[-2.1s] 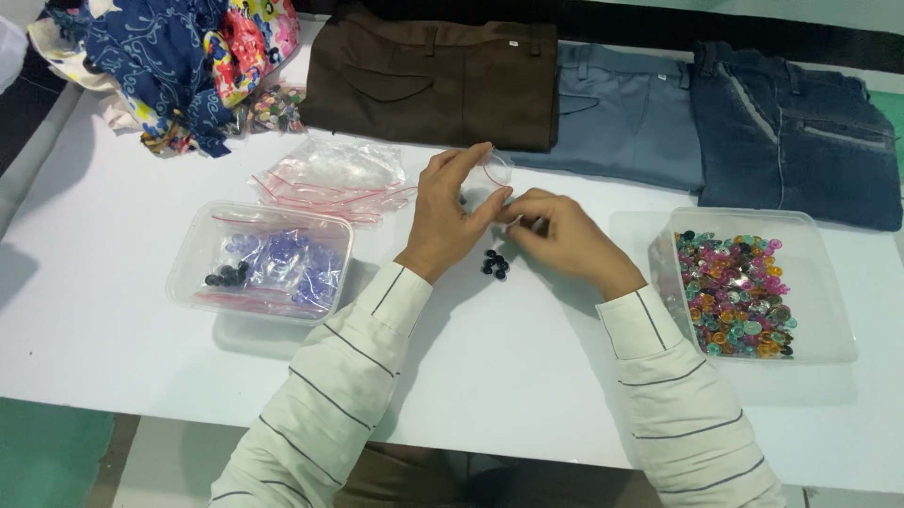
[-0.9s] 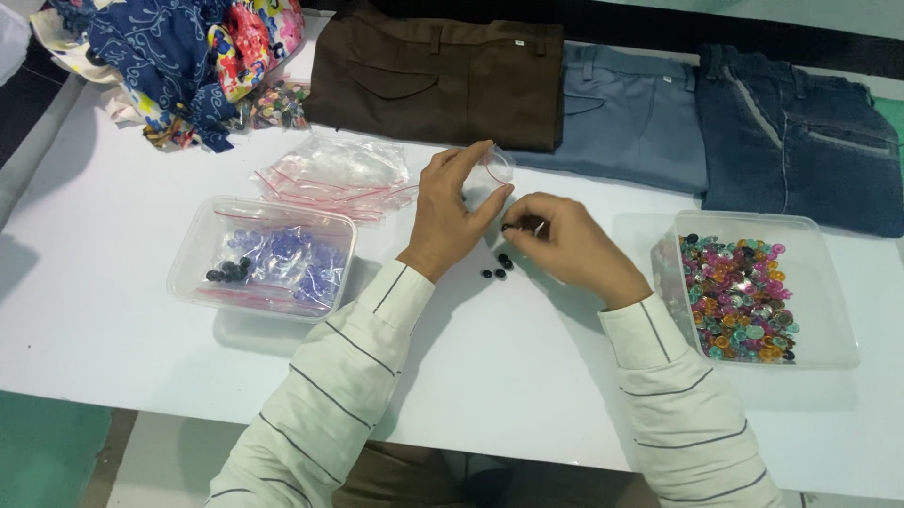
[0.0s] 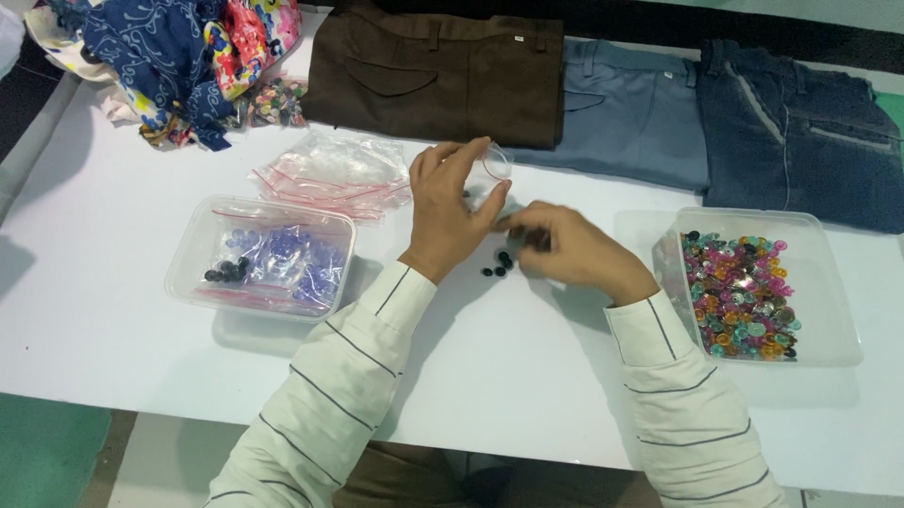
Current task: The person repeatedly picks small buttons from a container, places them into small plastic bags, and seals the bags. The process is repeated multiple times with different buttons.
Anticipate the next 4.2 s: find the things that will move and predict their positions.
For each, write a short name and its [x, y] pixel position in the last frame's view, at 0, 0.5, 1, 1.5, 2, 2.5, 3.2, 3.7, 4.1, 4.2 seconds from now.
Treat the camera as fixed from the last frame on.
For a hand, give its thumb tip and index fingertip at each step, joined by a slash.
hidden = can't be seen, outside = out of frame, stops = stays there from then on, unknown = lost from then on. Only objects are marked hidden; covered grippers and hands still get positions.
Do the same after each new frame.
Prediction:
small clear zip bag: [483, 176] [484, 179] [488, 185] [509, 197] [487, 173] [503, 187] [510, 203] [520, 237] [507, 221] [503, 222]
pair of black buttons: [504, 260] [508, 251] [537, 213] [502, 205] hidden hidden hidden hidden hidden hidden
pair of black buttons: [493, 271] [493, 271] [493, 271] [493, 271] [491, 269] [549, 177] hidden hidden hidden hidden
left hand: [506, 182]/[489, 140] [506, 185]/[487, 143] [510, 191]/[497, 150] [534, 211]/[524, 167] [510, 180]/[489, 137] [522, 198]/[509, 154] [532, 219]/[522, 152] [512, 218]/[515, 210] [494, 209]/[497, 207] [493, 212]/[497, 208]
right hand: [519, 255]/[503, 234] [510, 258]/[497, 250] [527, 219]/[525, 208] [541, 186]/[541, 172] [490, 278]/[490, 270] [540, 184]/[548, 171] [530, 199]/[526, 197] [529, 205]/[527, 204] [505, 224]/[524, 255] [502, 217]/[522, 251]

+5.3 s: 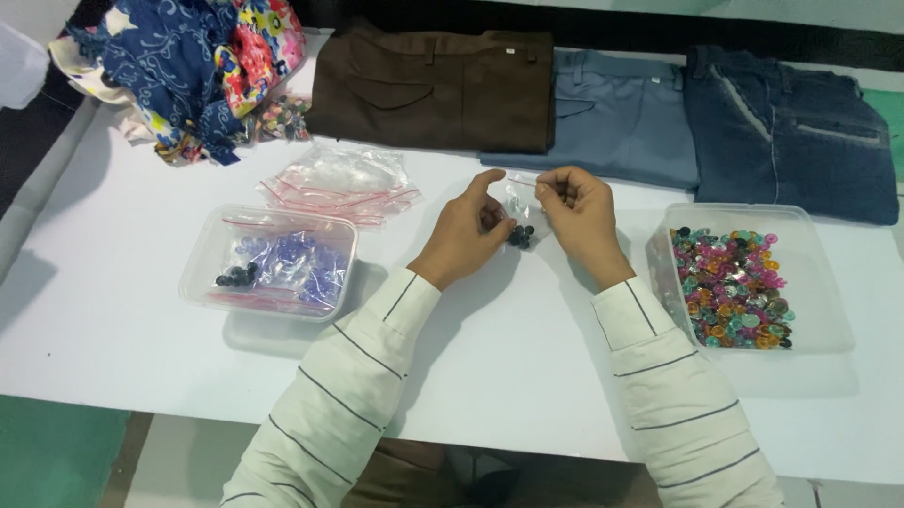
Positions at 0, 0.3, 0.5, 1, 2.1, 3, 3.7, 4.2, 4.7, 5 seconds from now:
small clear zip bag: [520, 212] [521, 218] [516, 223] [379, 237] [278, 263] stops
left hand: [513, 223]/[504, 179] [505, 225]/[505, 186] [499, 227]/[497, 189] [362, 244]/[358, 211] [275, 288]/[256, 280] [476, 293]/[467, 273] [637, 289]/[677, 279] [682, 244]/[702, 252] [674, 239]/[701, 242] [670, 236]/[702, 235]
right hand: [541, 187]/[537, 181] [543, 190]/[540, 184] [540, 197]/[540, 182] [404, 204]/[405, 191] [301, 241]/[294, 231] [509, 268]/[510, 252] [710, 350]/[676, 316] [679, 297]/[674, 279] [767, 276]/[757, 249] [751, 278]/[744, 256]

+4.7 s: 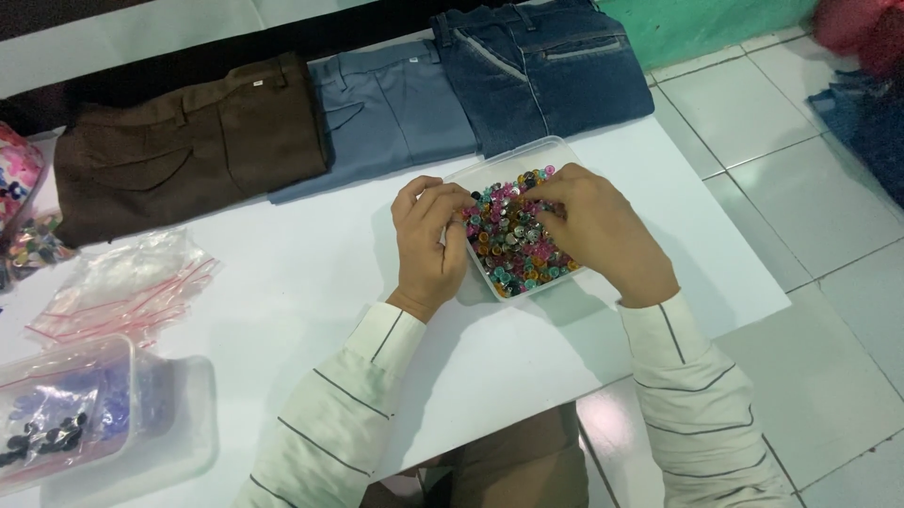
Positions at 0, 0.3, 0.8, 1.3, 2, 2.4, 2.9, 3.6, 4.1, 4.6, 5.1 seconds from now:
left hand: [449, 216]/[474, 209] [443, 216]/[469, 203] [438, 217]/[467, 206] [442, 215]/[471, 208] [473, 200]/[489, 201] [473, 210]/[477, 219] [494, 215]/[502, 207] [478, 218]/[490, 210] [480, 217]/[494, 211] [505, 189]/[508, 181] [490, 208]/[499, 184]
right hand: [544, 214]/[530, 192] [532, 222]/[523, 203] [506, 223]/[497, 212] [493, 230]/[476, 216] [536, 185]/[527, 179] [537, 188]/[534, 194] [541, 213]/[530, 207] [527, 219]/[509, 205] [512, 231]/[507, 222] [513, 197]/[507, 186] [500, 244]/[495, 232]

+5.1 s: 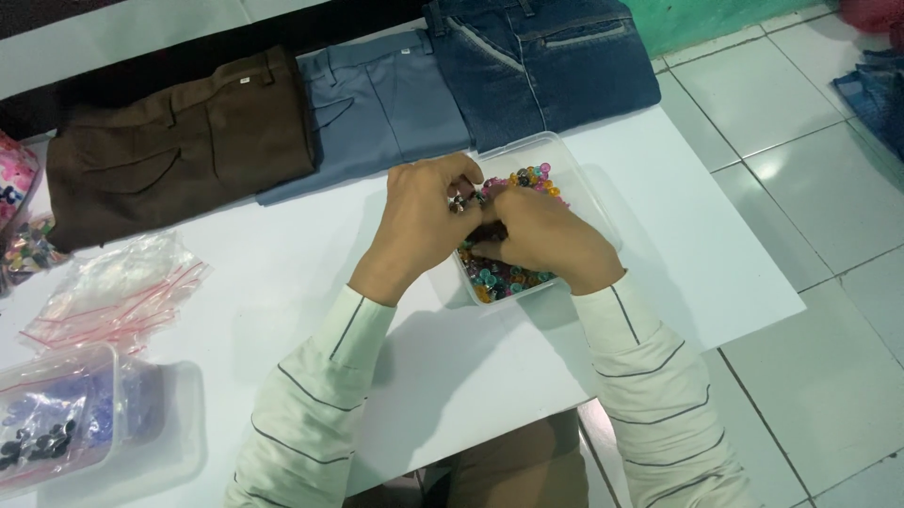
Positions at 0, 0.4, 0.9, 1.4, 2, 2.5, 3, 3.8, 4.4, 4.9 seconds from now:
round black button: [476, 195] [470, 197] [467, 195] [466, 198] [468, 196] [469, 197] [466, 195] [328, 254] [296, 265] [295, 264]
round black button: hidden hidden hidden hidden hidden hidden [479, 198] [330, 260] [301, 266] [300, 267]
left hand: [471, 206]/[481, 182] [457, 208]/[475, 194] [460, 205]/[474, 194] [461, 207]/[475, 193] [459, 206]/[471, 193] [461, 208]/[474, 193] [461, 204]/[476, 172] [318, 270]/[323, 247] [285, 280]/[290, 264] [285, 276]/[287, 262]
right hand: [482, 244]/[479, 231] [482, 247]/[483, 228] [494, 232]/[485, 214] [510, 202]/[501, 191] [487, 232]/[493, 215] [491, 234]/[495, 222] [485, 209]/[478, 193] [324, 273]/[321, 261] [298, 280]/[302, 269] [301, 277]/[298, 266]

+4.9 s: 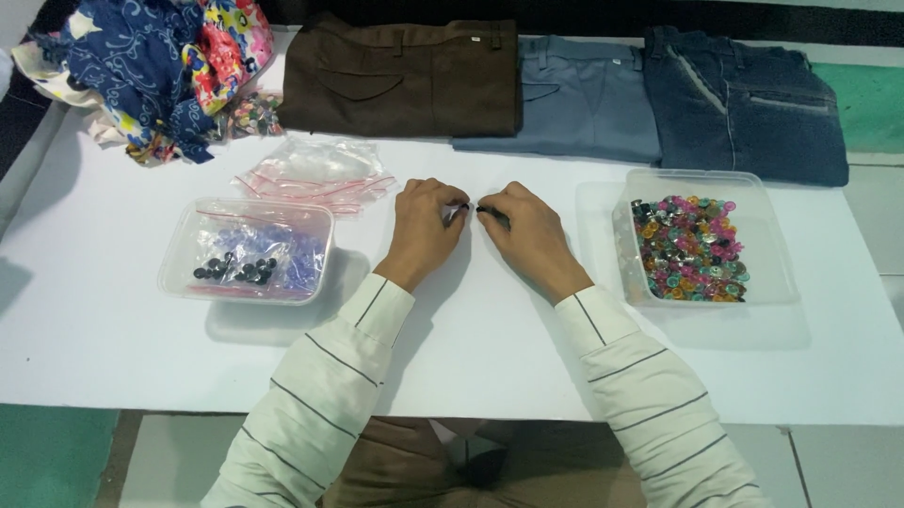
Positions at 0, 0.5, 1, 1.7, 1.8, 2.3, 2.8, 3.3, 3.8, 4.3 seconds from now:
left hand: [460, 213]/[466, 201] [475, 213]/[474, 199] [639, 251]/[661, 242] [652, 237]/[647, 240] [652, 232]/[650, 234] [648, 259]/[643, 265] [646, 256]/[657, 253] [646, 244]/[660, 236] [644, 229]/[656, 224] [635, 261]/[639, 267]
right hand: [485, 216]/[481, 207] [493, 225]/[492, 207] [711, 266]/[701, 268] [728, 256]/[699, 272] [768, 249]/[708, 240] [724, 264]/[694, 241] [725, 274]/[694, 267] [707, 256]/[693, 233] [732, 244]/[702, 233] [734, 270]/[699, 266]

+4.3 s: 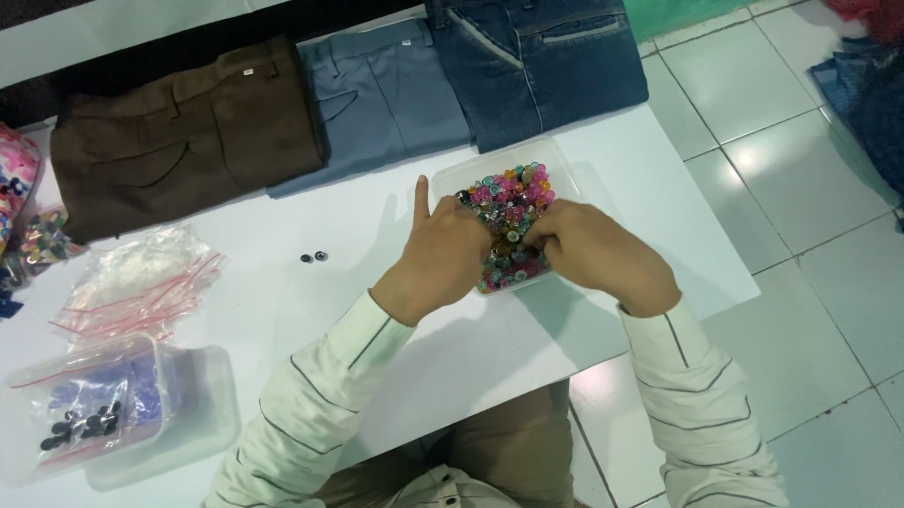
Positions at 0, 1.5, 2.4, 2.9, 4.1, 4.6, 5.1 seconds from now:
round black button: hidden hidden hidden [486, 199] [307, 272] [301, 275] [306, 269]
round black button: hidden hidden hidden [498, 201] [313, 275] [315, 270] [314, 265]
left hand: [467, 258]/[477, 257] [468, 221]/[477, 213] [477, 221]/[481, 217] [481, 214]/[487, 199] [307, 283]/[306, 273] [307, 286]/[301, 277] [291, 281]/[287, 267]
right hand: [544, 242]/[523, 240] [536, 210]/[509, 181] [522, 204]/[505, 200] [502, 209]/[490, 195] [314, 281]/[306, 275] [321, 276]/[316, 267] [320, 273]/[317, 259]

